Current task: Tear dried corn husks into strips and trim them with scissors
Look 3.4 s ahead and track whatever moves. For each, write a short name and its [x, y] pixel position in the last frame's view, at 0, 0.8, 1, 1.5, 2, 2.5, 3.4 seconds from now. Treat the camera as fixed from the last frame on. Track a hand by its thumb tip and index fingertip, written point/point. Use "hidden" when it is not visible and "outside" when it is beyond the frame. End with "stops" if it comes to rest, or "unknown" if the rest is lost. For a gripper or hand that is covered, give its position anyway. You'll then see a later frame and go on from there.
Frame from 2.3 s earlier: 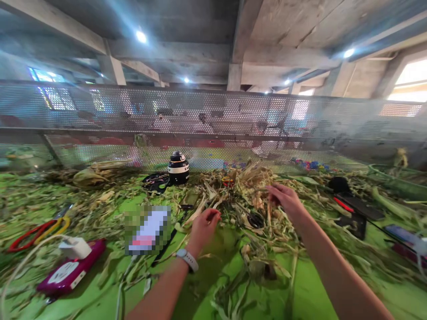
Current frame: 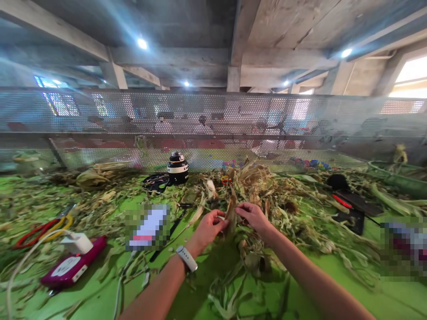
pale tapered corn husk: hidden hidden [213, 194] [224, 207] [219, 208] [212, 213] [215, 218]
tan dried corn husk: [231, 212] [263, 219] [282, 211] [254, 195] [254, 195] hidden hidden
left hand: [232, 222]/[227, 219] [202, 211]/[204, 214] [209, 202]/[207, 207] [225, 213]/[221, 206] [220, 213]/[220, 208] [203, 208]/[200, 200] [208, 211]/[206, 204]
right hand: [232, 209]/[237, 213] [255, 196]/[257, 202] [269, 188]/[272, 195] [241, 202]/[243, 206] [229, 217]/[228, 212] [259, 201]/[259, 193] [262, 194]/[263, 194]

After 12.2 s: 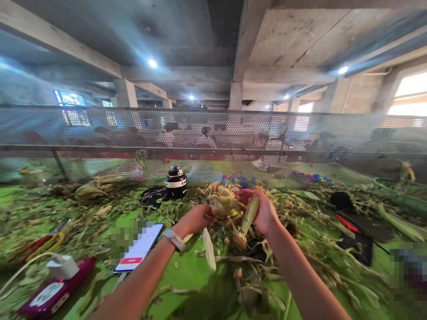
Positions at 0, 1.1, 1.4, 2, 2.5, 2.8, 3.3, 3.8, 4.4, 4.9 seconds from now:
light green corn husk leaf: [250, 214] [243, 241] [234, 248] [228, 257] [227, 258] [229, 255] [228, 257] [226, 255] [226, 258] [222, 260]
left hand: [214, 217]/[214, 212] [222, 236]/[220, 242] [228, 243]/[228, 247] [229, 248]/[224, 249] [226, 248]/[223, 247] [229, 249]/[222, 249] [226, 248]/[223, 255] [220, 245]/[220, 254] [221, 248]/[224, 252] [215, 244]/[216, 252]
right hand: [251, 190]/[243, 192] [237, 218]/[238, 223] [233, 221]/[237, 225] [222, 238]/[230, 241] [222, 246]/[233, 246] [227, 248]/[232, 250] [232, 247]/[230, 251] [228, 244]/[225, 244] [233, 248]/[227, 251] [219, 254]/[220, 259]

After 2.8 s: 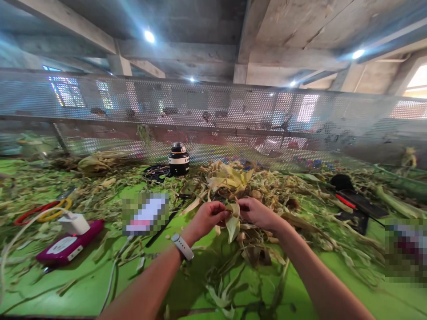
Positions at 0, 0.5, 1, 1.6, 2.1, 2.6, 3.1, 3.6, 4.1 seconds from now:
light green corn husk leaf: [233, 222] [232, 224] [230, 223] [230, 225] [226, 227] [223, 220] [230, 220] [229, 209] [234, 225]
left hand: [235, 213]/[228, 216] [232, 214]/[228, 221] [225, 212]/[225, 221] [226, 216]/[228, 220] [219, 213]/[220, 220] [228, 207]/[222, 211] [233, 208]/[234, 211] [234, 220]/[235, 212] [226, 197]/[227, 207]
right hand: [232, 215]/[236, 217] [236, 214]/[234, 218] [233, 212]/[229, 213] [237, 216]/[231, 219] [224, 220]/[225, 224] [289, 211]/[277, 208] [224, 211]/[231, 206] [227, 207]/[232, 209] [245, 192]/[237, 185]

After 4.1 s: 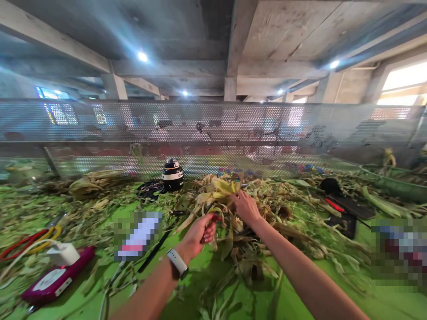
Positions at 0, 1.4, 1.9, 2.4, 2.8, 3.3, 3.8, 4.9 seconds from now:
yellow-green corn husk cluster: [220, 189] [231, 190] [220, 192] [216, 193] [225, 188] [227, 191] [228, 192] [220, 194]
left hand: [217, 212]/[219, 222] [224, 186]/[227, 184] [232, 203]/[231, 205] [201, 190]/[200, 198] [222, 185]/[224, 189] [220, 194]/[223, 195] [220, 195]/[225, 194] [234, 203]/[239, 199]
right hand: [237, 203]/[229, 197] [242, 199]/[243, 209] [222, 205]/[225, 215] [222, 211]/[222, 215] [234, 189]/[230, 184] [240, 186]/[238, 182] [240, 191]/[235, 190] [238, 191]/[234, 189]

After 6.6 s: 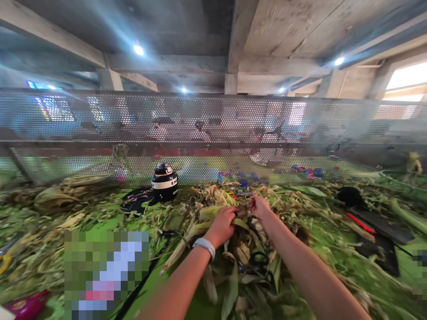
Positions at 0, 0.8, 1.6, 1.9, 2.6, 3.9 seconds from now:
yellow-green corn husk cluster: [217, 214] [214, 220] [216, 225] [215, 229] [216, 230] [219, 225]
right hand: [249, 190]/[253, 194] [213, 245]/[220, 243] [218, 260]/[225, 249] [218, 257]/[223, 252] [221, 265]/[230, 262] [217, 270]/[225, 270]

